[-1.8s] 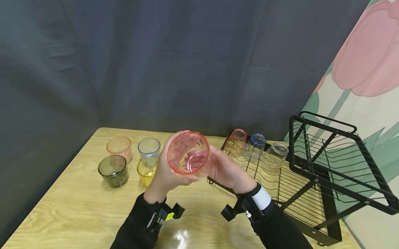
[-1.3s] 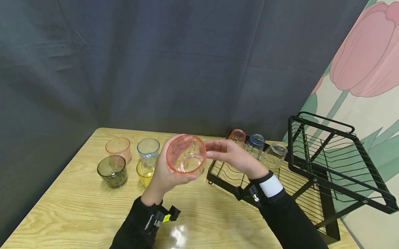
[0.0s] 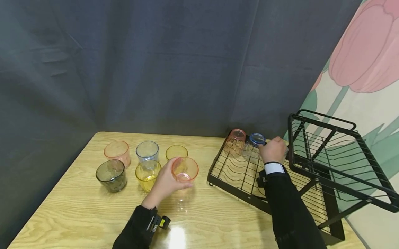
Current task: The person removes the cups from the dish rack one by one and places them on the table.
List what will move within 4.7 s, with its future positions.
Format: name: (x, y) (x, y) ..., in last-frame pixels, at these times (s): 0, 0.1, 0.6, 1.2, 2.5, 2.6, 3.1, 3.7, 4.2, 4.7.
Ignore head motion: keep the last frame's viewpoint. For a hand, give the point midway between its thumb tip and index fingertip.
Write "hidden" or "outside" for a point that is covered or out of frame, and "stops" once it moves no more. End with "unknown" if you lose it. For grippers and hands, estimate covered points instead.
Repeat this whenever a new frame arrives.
pink translucent cup: (185, 173) (185, 175) (183, 181) (182, 180) stops
clear colorless cup: hidden hidden hidden hidden (233, 144) (230, 142) (210, 143) (195, 157) (197, 171) (189, 169)
left hand: (191, 171) (190, 173) (188, 177) (186, 177) (186, 160) (187, 158) (196, 150) (203, 160) (210, 175) (205, 178)
right hand: (274, 142) (277, 143) (279, 146) (273, 154) (241, 140) (237, 138) (224, 139) (216, 155) (212, 165) (207, 167)

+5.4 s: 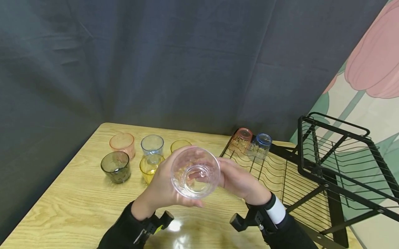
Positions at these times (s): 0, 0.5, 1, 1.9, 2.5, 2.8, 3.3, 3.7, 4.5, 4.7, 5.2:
clear colorless cup: (196, 174) (176, 168) (146, 176) (123, 190) (121, 192) stops
blue translucent cup: (261, 147) (261, 147) (261, 147) (258, 145) (257, 146) (255, 148) (255, 153) (255, 149) (243, 143) stops
left hand: (204, 175) (183, 170) (148, 176) (127, 191) (125, 193) (122, 194) (118, 192) (113, 186) (145, 151) (153, 146) (183, 144)
right hand: (208, 163) (226, 144) (248, 129) (269, 137) (267, 140) (263, 142) (262, 147) (261, 144) (248, 136) (246, 135) (240, 137)

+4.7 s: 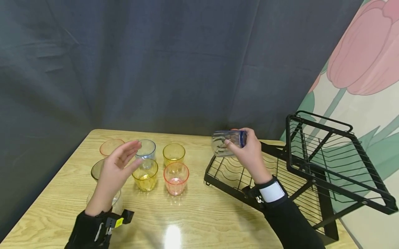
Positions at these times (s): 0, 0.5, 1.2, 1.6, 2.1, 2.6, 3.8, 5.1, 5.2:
blue translucent cup: (228, 143) (219, 143) (198, 157) (195, 160) (196, 165) (194, 171) (149, 189) (149, 197) (149, 196)
left hand: (144, 150) (174, 147) (200, 155) (201, 159) (204, 166) (200, 174) (155, 191) (152, 201) (151, 201)
right hand: (237, 136) (230, 137) (215, 151) (210, 155) (213, 157) (206, 160) (240, 120) (239, 142) (239, 144)

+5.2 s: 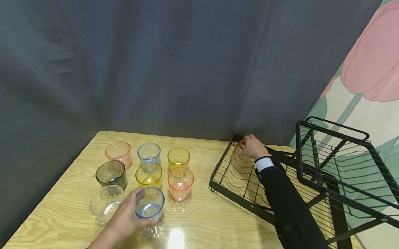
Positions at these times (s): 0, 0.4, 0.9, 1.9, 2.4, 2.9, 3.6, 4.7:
pink translucent cup: (240, 151) (240, 155) (237, 156) (212, 151) (211, 167) (205, 174) (199, 183) (188, 209)
left hand: (154, 206) (151, 202) (158, 184) (194, 153) (215, 161) (211, 171) (205, 183) (194, 209)
right hand: (245, 149) (243, 151) (242, 152) (227, 140) (221, 156) (218, 166) (217, 170) (217, 173)

